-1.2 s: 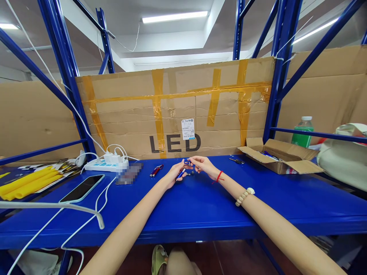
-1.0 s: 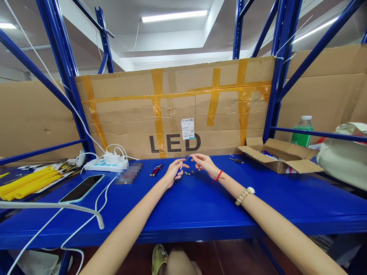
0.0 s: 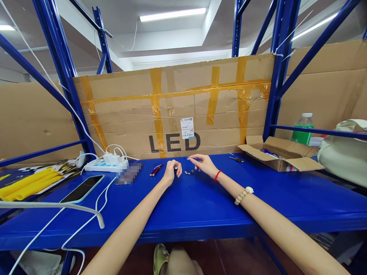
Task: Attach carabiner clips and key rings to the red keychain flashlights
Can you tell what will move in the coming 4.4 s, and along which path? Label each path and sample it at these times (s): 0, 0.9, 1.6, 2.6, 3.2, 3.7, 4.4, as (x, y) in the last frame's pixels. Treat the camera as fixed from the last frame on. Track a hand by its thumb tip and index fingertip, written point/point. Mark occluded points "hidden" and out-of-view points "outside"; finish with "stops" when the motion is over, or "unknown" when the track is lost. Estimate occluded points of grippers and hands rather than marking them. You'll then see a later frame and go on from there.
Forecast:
blue keychain flashlight: (175, 169) (182, 166) (187, 167) (190, 168) (192, 164) (191, 162) (192, 160)
left hand: (179, 161)/(178, 174) (186, 159)/(186, 163) (184, 164)/(185, 164) (186, 165)/(186, 164) (186, 164)/(186, 159) (189, 165)/(186, 162) (188, 162)/(188, 158)
right hand: (189, 160)/(188, 159) (186, 162)/(185, 163) (186, 169)/(184, 168) (186, 169)/(189, 173) (188, 164)/(188, 166) (188, 162)/(185, 162) (188, 159)/(186, 161)

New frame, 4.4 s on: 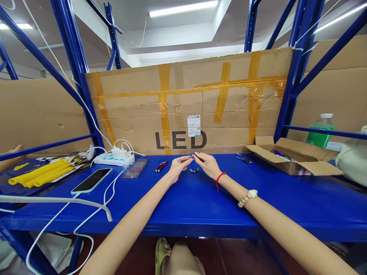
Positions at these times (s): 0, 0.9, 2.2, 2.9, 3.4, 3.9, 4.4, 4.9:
blue keychain flashlight: (198, 158) (204, 153) (186, 170) (187, 164) (189, 163) (196, 162) (206, 166) (207, 165)
small metal key ring clip: (192, 156) (200, 150) (193, 159) hidden hidden hidden hidden hidden
left hand: (195, 159)/(194, 156) (198, 164)/(196, 160) (196, 160)/(195, 159) (193, 158)/(193, 162) (189, 154)/(192, 157) (190, 156)/(192, 156) (188, 160)/(190, 160) (188, 162)/(191, 160)
right hand: (194, 157)/(192, 159) (201, 153)/(198, 154) (192, 158)/(191, 158) (202, 166)/(202, 166) (190, 169)/(190, 166) (194, 165)/(194, 164) (210, 167)/(210, 165) (206, 158)/(205, 160)

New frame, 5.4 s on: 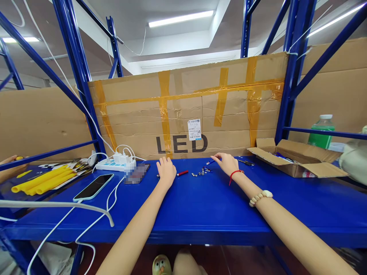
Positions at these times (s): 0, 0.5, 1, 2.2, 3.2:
blue keychain flashlight: (210, 162) (193, 175) hidden hidden hidden
left hand: (173, 166)/(173, 162) (172, 167)/(169, 164) (199, 168)/(199, 160) (189, 175)/(185, 176) (187, 173)/(189, 172)
right hand: (211, 156)/(213, 160) (192, 169)/(195, 171) (196, 157)/(196, 164) (202, 152)/(213, 165) (196, 157)/(212, 169)

